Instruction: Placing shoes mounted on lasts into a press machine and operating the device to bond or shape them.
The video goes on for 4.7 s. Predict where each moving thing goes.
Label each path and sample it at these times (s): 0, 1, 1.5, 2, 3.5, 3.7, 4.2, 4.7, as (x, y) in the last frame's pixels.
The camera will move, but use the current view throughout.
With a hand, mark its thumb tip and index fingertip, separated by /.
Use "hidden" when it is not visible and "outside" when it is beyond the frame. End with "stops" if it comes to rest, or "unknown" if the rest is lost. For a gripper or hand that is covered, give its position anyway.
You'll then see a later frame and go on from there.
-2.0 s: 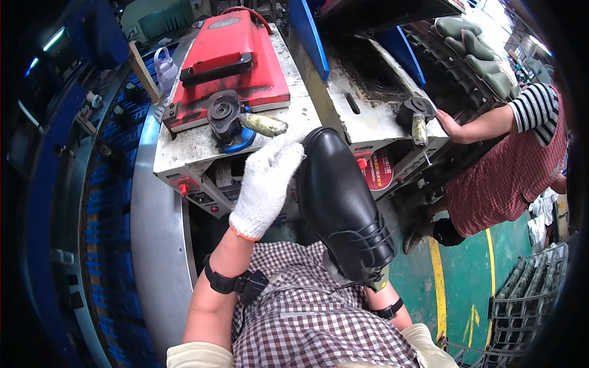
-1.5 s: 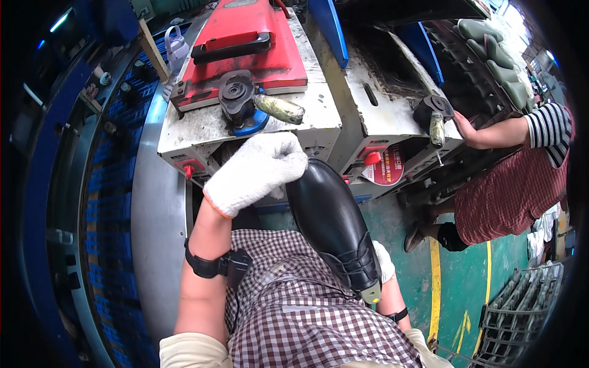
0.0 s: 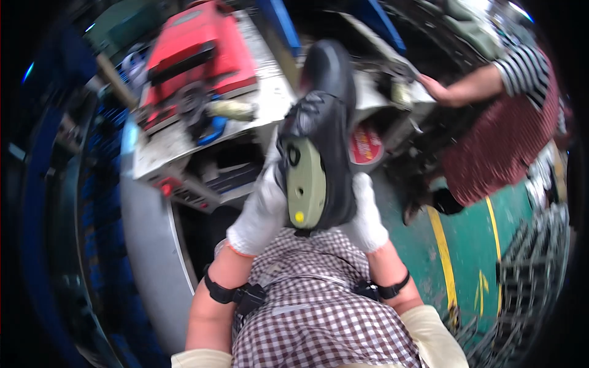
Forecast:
red press lid with black handle: outside outside outside outside outside outside (360, 19) (349, 22)
press locking lever with taped handle: (400, 85) (400, 85) (400, 85) (400, 85) (400, 85) (400, 85) (399, 68) (406, 76)
left hand: (283, 170)/(295, 144) (89, 231)/(92, 226) (97, 245)/(98, 245) (110, 297)/(104, 293) outside outside (382, 13)/(388, 1) (370, 49)/(385, 33)
right hand: (354, 172)/(320, 167) (311, 154)/(303, 144) (291, 156)/(281, 147) (301, 145)/(286, 137) (339, 46)/(339, 30) (341, 46)/(340, 28) (386, 103)/(387, 82) (423, 90)/(428, 80)

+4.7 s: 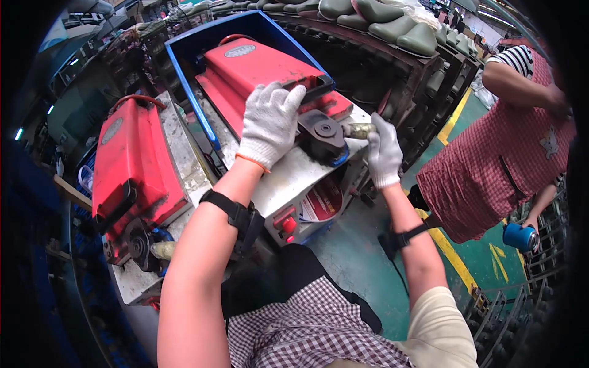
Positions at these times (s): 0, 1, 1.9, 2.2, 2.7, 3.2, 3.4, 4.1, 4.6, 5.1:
red press lid with black handle: (267, 78) (255, 81) stops
press locking lever with taped handle: (341, 130) (365, 136) stops
left hand: (293, 112)/(302, 87) (128, 200)/(123, 198) (138, 194)/(130, 188) (138, 193)/(129, 189) (135, 194)/(128, 188) (138, 194)/(131, 191) (139, 193)/(132, 191) (145, 186)/(134, 194) stops
right hand: (366, 135)/(369, 120) (302, 98)/(305, 88) (306, 95)/(307, 86) (305, 96)/(306, 86) (307, 96)/(306, 86) (311, 95)/(311, 85) stops

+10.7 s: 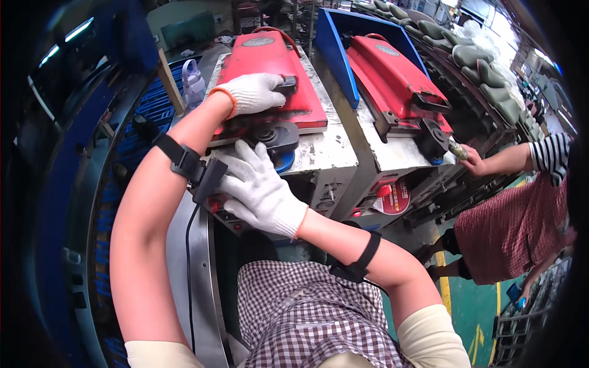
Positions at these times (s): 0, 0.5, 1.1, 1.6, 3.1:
black leather shoe on last with blue dot: hidden (260, 80) (295, 85) (328, 190) (224, 234)
red press lid with black handle: (265, 81) (254, 20) (242, 6) (251, 32) (251, 32)
left hand: (281, 101)/(276, 93) (267, 4)/outside (235, 38)/(225, 3) (292, 162)/(253, 112) (177, 239)/(195, 223)
right hand: (228, 204)/(218, 179) (275, 84)/(281, 73) (325, 68)/(310, 71) (398, 224)/(370, 201) (258, 221)/(228, 235)

